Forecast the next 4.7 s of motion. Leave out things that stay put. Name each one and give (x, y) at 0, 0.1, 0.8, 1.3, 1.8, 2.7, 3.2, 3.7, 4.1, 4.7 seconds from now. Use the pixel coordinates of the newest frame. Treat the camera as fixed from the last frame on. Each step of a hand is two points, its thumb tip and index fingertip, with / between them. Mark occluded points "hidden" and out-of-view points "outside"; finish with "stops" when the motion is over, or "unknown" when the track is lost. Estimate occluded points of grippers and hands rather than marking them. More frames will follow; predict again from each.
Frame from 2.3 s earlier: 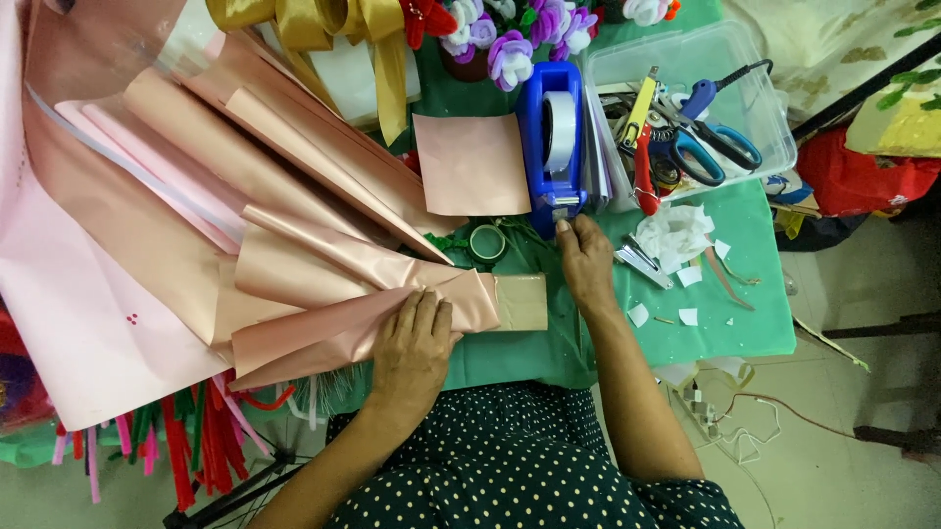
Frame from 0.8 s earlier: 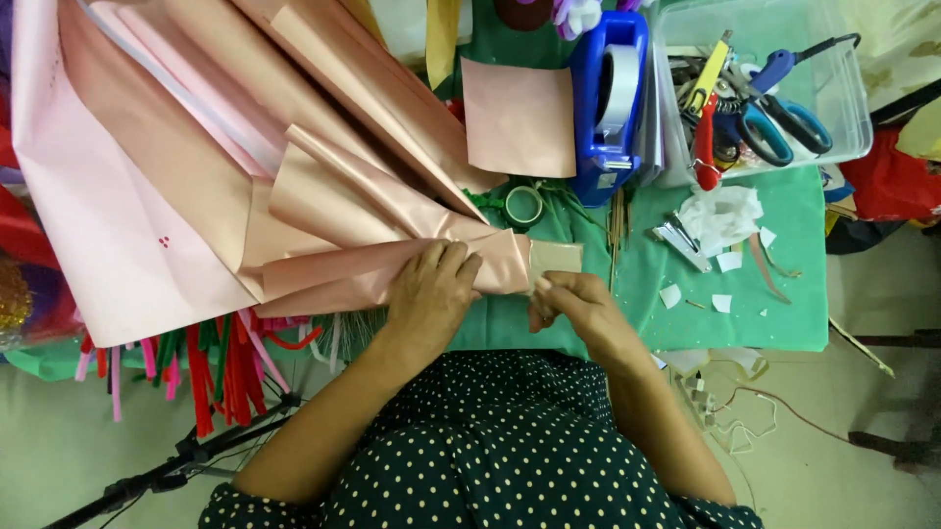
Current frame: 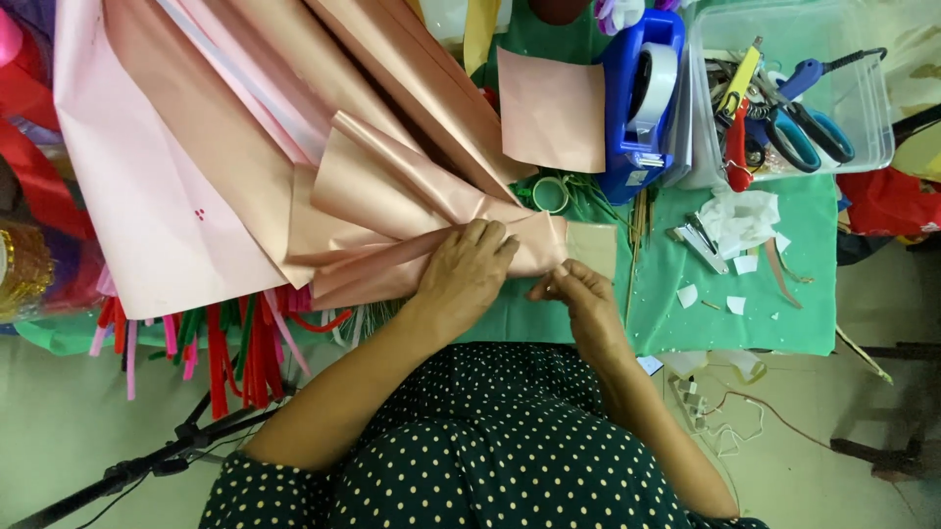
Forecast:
pleated rose-gold bouquet wrapper with cardboard-covered foam base: (438, 223) (444, 221) (448, 218) (446, 210) (446, 209) (446, 213) (451, 217) stops
strip of clear tape: (560, 260) (567, 254) (550, 259) (535, 253) (529, 254) (528, 273) hidden hidden hidden hidden
left hand: (506, 265)/(515, 242) (513, 257)/(522, 239) (511, 250)/(527, 239) (503, 249)/(544, 211) (509, 247)/(542, 230) (514, 256)/(522, 242) (516, 280)/(524, 244) (514, 277)/(529, 241) (522, 279)/(529, 242) (519, 265)/(526, 243)
right hand: (556, 268)/(551, 288) (566, 259)/(561, 282) (545, 264)/(546, 293) (528, 258)/(533, 287) (524, 262)/(524, 286) (527, 281)/(534, 289) (536, 284)/(544, 294) (558, 279)/(547, 272) (565, 291)/(533, 268) (538, 278)/(547, 206)

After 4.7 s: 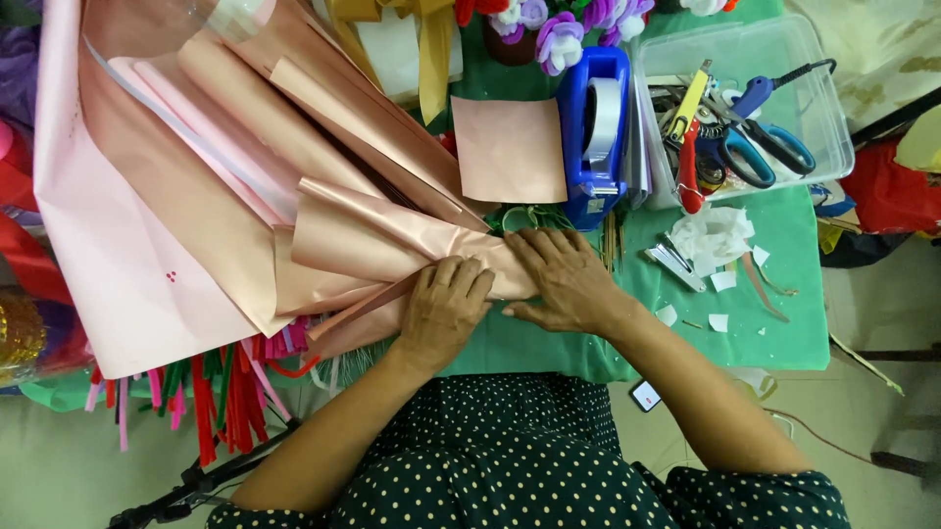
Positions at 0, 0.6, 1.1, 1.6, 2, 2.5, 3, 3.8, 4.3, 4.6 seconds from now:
pleated rose-gold bouquet wrapper with cardboard-covered foam base: (419, 253) (424, 285) (422, 303) (416, 244) (398, 270) (373, 277) (364, 293) (393, 304) stops
left hand: (485, 297)/(486, 277) (496, 337)/(477, 244) (425, 258)/(397, 266) (533, 385)/(565, 363) (498, 280)/(510, 259) (508, 276)/(513, 265) (512, 315)/(507, 288) (513, 307)/(509, 299) (510, 311)/(503, 307) (508, 311)/(503, 311)
right hand: (504, 309)/(507, 239) (534, 309)/(522, 255) (529, 319)/(534, 271) (520, 291)/(543, 242) (521, 272)/(517, 239) (528, 297)/(510, 263) (536, 311)/(520, 287) (531, 304)/(512, 287) (519, 307)/(511, 291) (622, 180)/(620, 167)

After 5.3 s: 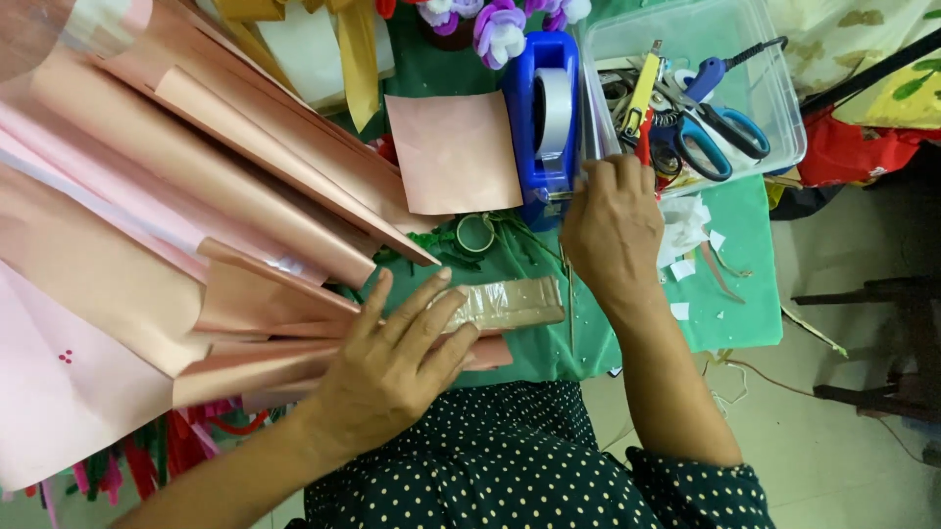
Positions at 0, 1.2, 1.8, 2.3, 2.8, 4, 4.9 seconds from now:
pleated rose-gold bouquet wrapper with cardboard-covered foam base: (341, 341) (382, 371) stops
strip of clear tape: (562, 195) hidden (566, 233) (557, 219) (554, 216) (554, 216) (646, 258)
left hand: (476, 357)/(474, 330) (528, 211)/(524, 194) (529, 215)/(526, 192) (537, 208)/(535, 186) (538, 199)/(532, 195) (547, 181)/(555, 159) (549, 171)/(561, 148)
right hand: (585, 179)/(588, 172) (565, 160)/(576, 183) (574, 235)/(566, 258) (554, 231)/(558, 252) (550, 224)/(551, 243) (559, 225)/(558, 239) (644, 254)/(639, 265)

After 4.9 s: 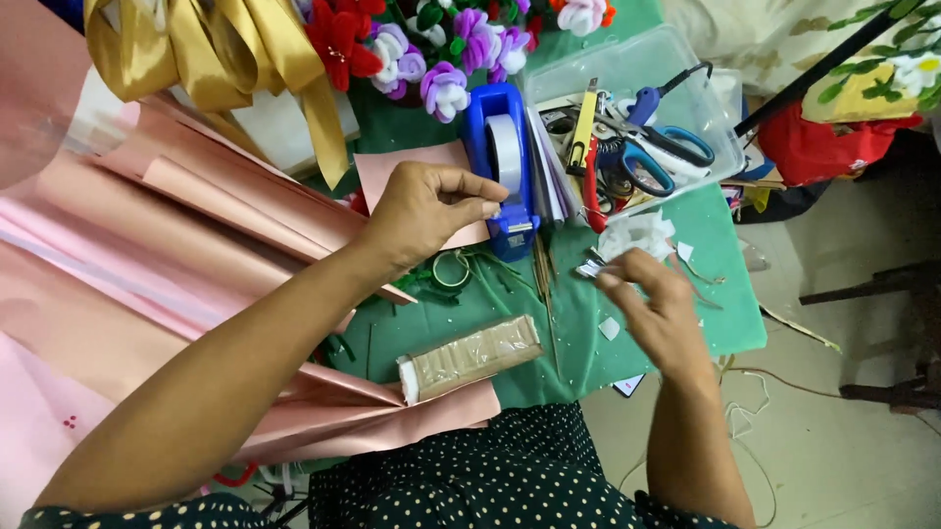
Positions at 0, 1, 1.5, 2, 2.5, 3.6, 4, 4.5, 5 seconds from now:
pleated rose-gold bouquet wrapper with cardboard-covered foam base: (360, 404) (360, 404) (360, 404) (360, 404) (354, 399) (325, 283) (327, 275) (345, 288) (380, 264)
strip of clear tape: (603, 276) (827, 357) (808, 357) (621, 347) (467, 338) hidden hidden hidden hidden
left hand: (496, 208)/(505, 185) (680, 268)/(681, 287) (711, 230)/(726, 246) (407, 483)/(420, 484) (385, 493)/(406, 470) (384, 357)/(341, 328) (394, 351)/(349, 320) (281, 356)/(220, 299) (111, 451)/(75, 402)
right hand: (599, 273)/(598, 284) (815, 361)/(793, 361) (797, 358)/(777, 373) (583, 369)/(592, 338) (467, 387)/(460, 336) (433, 339)/(428, 301) (428, 344)/(427, 302) (446, 355)/(447, 287) (465, 335)/(473, 270)

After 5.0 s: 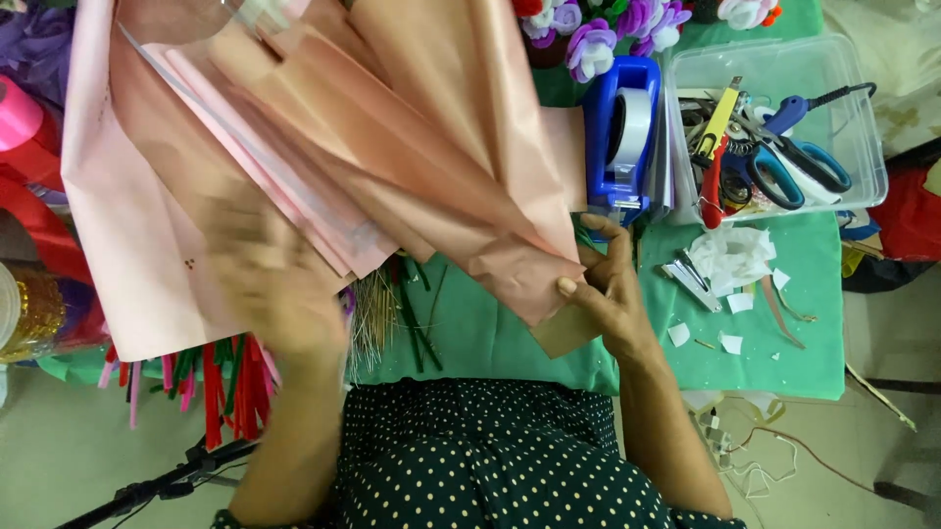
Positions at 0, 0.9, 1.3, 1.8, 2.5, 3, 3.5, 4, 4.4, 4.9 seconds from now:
pleated rose-gold bouquet wrapper with cardboard-covered foam base: (485, 198) (424, 207) (455, 223) (470, 209) (468, 206) (480, 209) stops
strip of clear tape: hidden (556, 240) (621, 313) (530, 325) (490, 300) hidden hidden hidden hidden hidden
left hand: (238, 285)/(223, 231) (490, 285)/(456, 260) (463, 299)/(464, 267) (487, 316)/(449, 258) (484, 315)/(440, 264) (485, 304)/(439, 264) (481, 301)/(444, 257) (471, 308)/(461, 269) (468, 310)/(473, 265) (467, 306)/(474, 260)
right hand: (563, 279)/(581, 224) (523, 293)/(547, 241) (622, 310)/(610, 329) (534, 327)/(554, 348) (497, 297)/(536, 313) (506, 297)/(528, 312) (533, 296)/(547, 306) (507, 292)/(530, 294) (503, 300)/(535, 281) (561, 260)/(509, 213)

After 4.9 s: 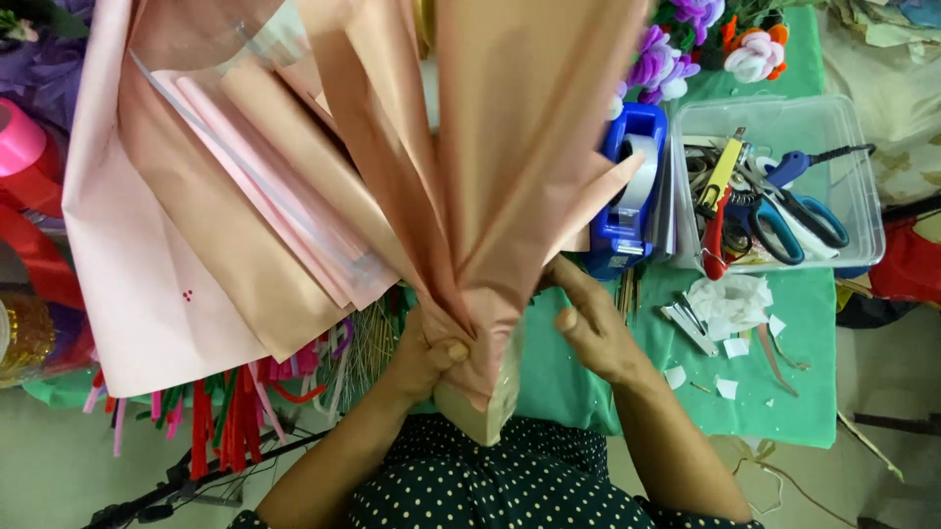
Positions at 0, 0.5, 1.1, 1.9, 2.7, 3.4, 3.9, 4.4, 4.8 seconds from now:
pleated rose-gold bouquet wrapper with cardboard-covered foam base: (485, 242) (439, 274) (466, 239) (443, 269) (477, 252) (517, 232) (485, 251) (500, 255) (506, 259)
left hand: (467, 343)/(475, 296) (466, 346)/(492, 289) (459, 296)/(481, 285) (360, 178)/(346, 165) (421, 151)/(412, 89) (366, 215)/(311, 127) (466, 324)/(457, 257) (498, 351)/(470, 271) (501, 367)/(484, 291)
right hand: (566, 313)/(514, 256) (480, 325)/(446, 264) (471, 377)/(532, 250) (501, 375)/(534, 280) (548, 355)/(568, 261) (572, 356)/(622, 239) (559, 298)/(588, 218) (515, 266)/(518, 261) (562, 205)/(569, 191)

